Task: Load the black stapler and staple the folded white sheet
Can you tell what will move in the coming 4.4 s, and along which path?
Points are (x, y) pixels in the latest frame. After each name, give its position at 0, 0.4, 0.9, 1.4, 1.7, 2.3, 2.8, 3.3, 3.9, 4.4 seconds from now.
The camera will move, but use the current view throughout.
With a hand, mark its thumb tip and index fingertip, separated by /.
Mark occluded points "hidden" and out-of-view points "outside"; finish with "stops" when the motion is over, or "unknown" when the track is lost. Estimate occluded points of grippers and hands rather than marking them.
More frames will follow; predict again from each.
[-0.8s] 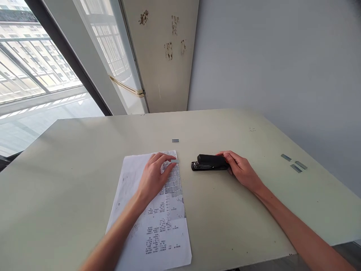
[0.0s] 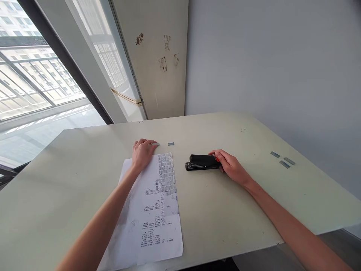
strip of silver staples: (156, 144) (158, 144) (158, 144) (158, 144) (158, 144) (169, 154) (180, 165) stops
left hand: (155, 145)/(157, 143) (178, 158)/(179, 154) (193, 165)/(190, 163) (180, 166)/(179, 165) (177, 167)/(176, 160) (168, 150)/(168, 151) (179, 165)/(180, 164) stops
right hand: (217, 152)/(209, 156) (216, 152)/(208, 157) (213, 155)/(208, 157) (207, 164)/(207, 161) stops

